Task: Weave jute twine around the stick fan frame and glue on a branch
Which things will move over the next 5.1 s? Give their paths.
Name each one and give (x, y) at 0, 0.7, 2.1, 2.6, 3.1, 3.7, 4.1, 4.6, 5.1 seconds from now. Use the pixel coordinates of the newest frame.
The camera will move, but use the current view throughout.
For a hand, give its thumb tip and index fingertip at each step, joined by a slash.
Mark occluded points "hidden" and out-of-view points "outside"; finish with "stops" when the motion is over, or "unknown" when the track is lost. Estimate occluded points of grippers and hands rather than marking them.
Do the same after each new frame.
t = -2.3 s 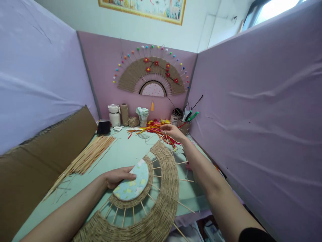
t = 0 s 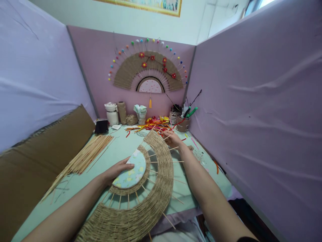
jute-woven stick fan frame: (141, 187) (140, 186) (133, 194) (133, 193) (131, 188) (132, 184) (131, 181) (132, 177) (130, 167)
left hand: (135, 165)/(138, 158) (137, 165)/(137, 159) (132, 149)/(135, 141) (132, 158)/(137, 150) (125, 150)/(128, 143) (120, 147)/(123, 139) (118, 146)/(122, 140) (116, 144)/(119, 138) (112, 141)/(115, 137)
right hand: (163, 133)/(163, 135) (157, 141)/(156, 139) (154, 144)/(153, 146) (156, 140)/(157, 142) (155, 139)/(156, 141) (154, 142)/(153, 144) (157, 138)/(156, 141) (156, 138)/(158, 140) (157, 138)/(155, 141)

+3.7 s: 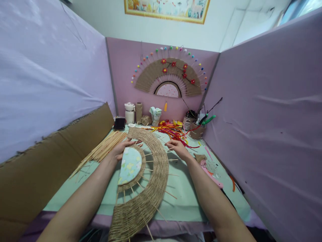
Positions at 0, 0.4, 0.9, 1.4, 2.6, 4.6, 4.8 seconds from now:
jute-woven stick fan frame: (142, 180) (141, 177) (142, 173) (142, 163) (136, 153) (140, 161) (140, 161)
left hand: (135, 143)/(138, 136) (133, 142)/(137, 137) (131, 140)/(135, 135) (128, 137)/(132, 134) (118, 129)/(117, 121) (107, 160)/(107, 159) (106, 153)/(104, 150)
right hand: (166, 144)/(166, 146) (170, 140)/(169, 143) (169, 140)/(170, 143) (170, 141)/(168, 143) (164, 139)/(163, 138) (166, 144)/(166, 143) (164, 146)/(163, 145)

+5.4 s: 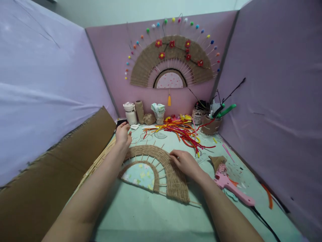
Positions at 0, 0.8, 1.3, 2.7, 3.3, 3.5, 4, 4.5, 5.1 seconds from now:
jute-woven stick fan frame: (147, 171) (147, 171) (147, 171) (147, 171) (147, 171) (144, 174) (147, 175) (143, 173) (141, 175)
left hand: (130, 126)/(126, 122) (173, 184)/(174, 169) (175, 185)/(175, 167) (129, 166)/(131, 159) (111, 172)/(103, 169) (106, 171)/(99, 169) (99, 161)/(106, 157) (95, 168)/(103, 160) (93, 168)/(97, 164)
right hand: (172, 156)/(169, 158) (177, 152)/(175, 151) (167, 161)/(162, 161) (168, 157)/(168, 160) (162, 164)/(163, 164) (156, 184)/(153, 173) (155, 195)/(146, 178) (131, 148)/(124, 146) (123, 147)/(122, 149)

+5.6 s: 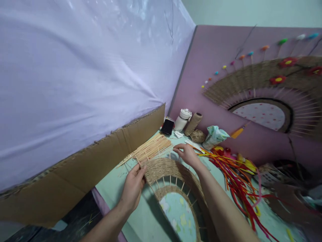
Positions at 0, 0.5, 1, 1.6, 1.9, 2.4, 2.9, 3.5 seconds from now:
jute-woven stick fan frame: (176, 194) (178, 198) (179, 199) (179, 200) (182, 202) (187, 204) (186, 196) (208, 182)
left hand: (148, 164)/(150, 158) (148, 166)/(151, 163) (150, 168)/(155, 166) (149, 169)/(152, 167) (147, 169)/(150, 166) (146, 172)/(149, 164) (140, 174)/(143, 165) (162, 172)/(164, 165)
right hand: (173, 149)/(172, 151) (174, 146)/(172, 149) (164, 140)/(163, 143) (174, 157)/(173, 150) (213, 221)/(210, 215) outside/(190, 241) (198, 231)/(193, 223) (220, 208)/(217, 207)

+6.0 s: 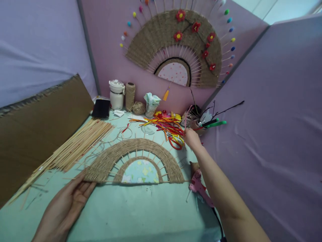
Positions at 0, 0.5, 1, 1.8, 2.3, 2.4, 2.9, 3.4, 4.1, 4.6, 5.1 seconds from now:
jute-woven stick fan frame: hidden (139, 163) (143, 163) (145, 163) (136, 135) (121, 121) (123, 146) (130, 155) (125, 153) stops
red and yellow handled scissors: (177, 141) (176, 139) (190, 155) (151, 201) (166, 216) (171, 220) (199, 226) (209, 220) (205, 212) (202, 201) (178, 183)
right hand: (184, 136)/(184, 134) (175, 141)/(178, 139) (185, 158)/(187, 157) (135, 218)/(143, 215) outside/(158, 232) outside/(161, 235) outside (197, 228)/(199, 232) (194, 218)/(197, 224) (192, 209)/(189, 205) (186, 201)/(183, 196)

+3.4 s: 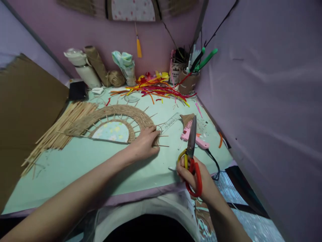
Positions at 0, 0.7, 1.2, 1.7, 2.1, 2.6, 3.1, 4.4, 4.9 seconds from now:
red and yellow handled scissors: (191, 157) (189, 152) (186, 145) (165, 137) (170, 138) (169, 139) (174, 140) (172, 155) (172, 154)
left hand: (158, 146)/(163, 136) (161, 133)/(162, 133) (162, 131)/(166, 132) (163, 133)/(163, 134) (166, 133)/(168, 135) (166, 131)/(167, 133) (156, 127)/(155, 126) (155, 126)/(155, 120) (155, 126)/(154, 120)
right hand: (177, 165)/(183, 169) (176, 159)/(182, 164) (175, 153)/(174, 151) (174, 150)/(170, 146) (176, 151)/(172, 146) (176, 152)/(172, 147) (175, 151)/(177, 151) (171, 162)/(181, 161) (172, 163)/(180, 159)

